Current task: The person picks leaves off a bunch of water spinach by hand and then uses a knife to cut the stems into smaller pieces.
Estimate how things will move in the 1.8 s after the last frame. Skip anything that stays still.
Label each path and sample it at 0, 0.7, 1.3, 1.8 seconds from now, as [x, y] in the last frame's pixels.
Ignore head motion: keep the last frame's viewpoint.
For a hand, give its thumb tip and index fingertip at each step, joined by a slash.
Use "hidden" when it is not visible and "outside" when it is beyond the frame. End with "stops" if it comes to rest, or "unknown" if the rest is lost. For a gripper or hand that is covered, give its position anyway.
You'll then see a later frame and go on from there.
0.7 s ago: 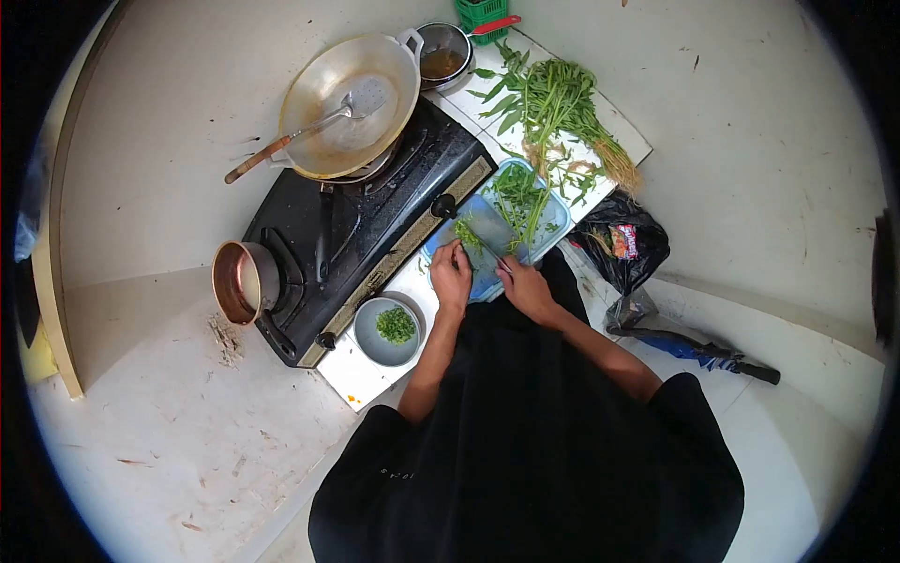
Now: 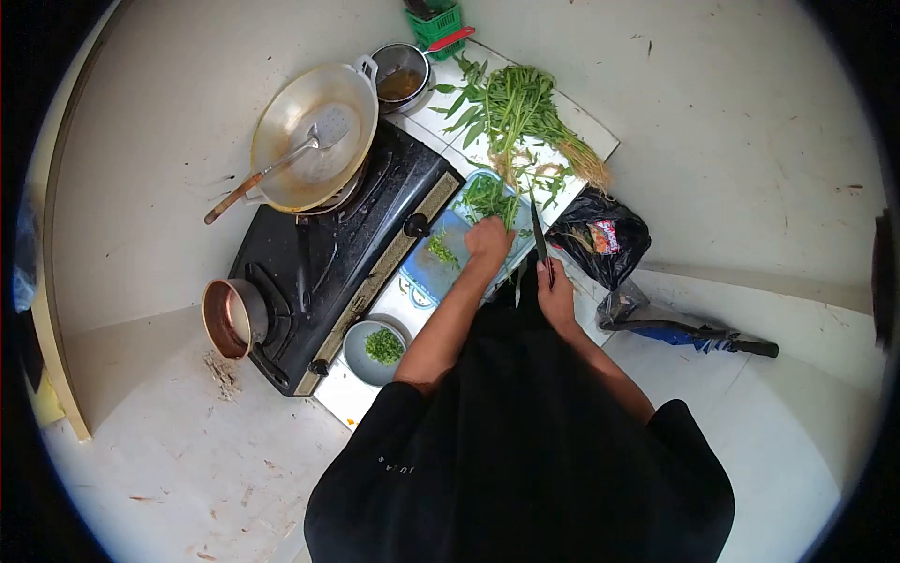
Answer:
left hand: [511, 228]/[498, 228] [506, 221]/[500, 219] [489, 208]/[487, 208] [501, 228]/[495, 223]

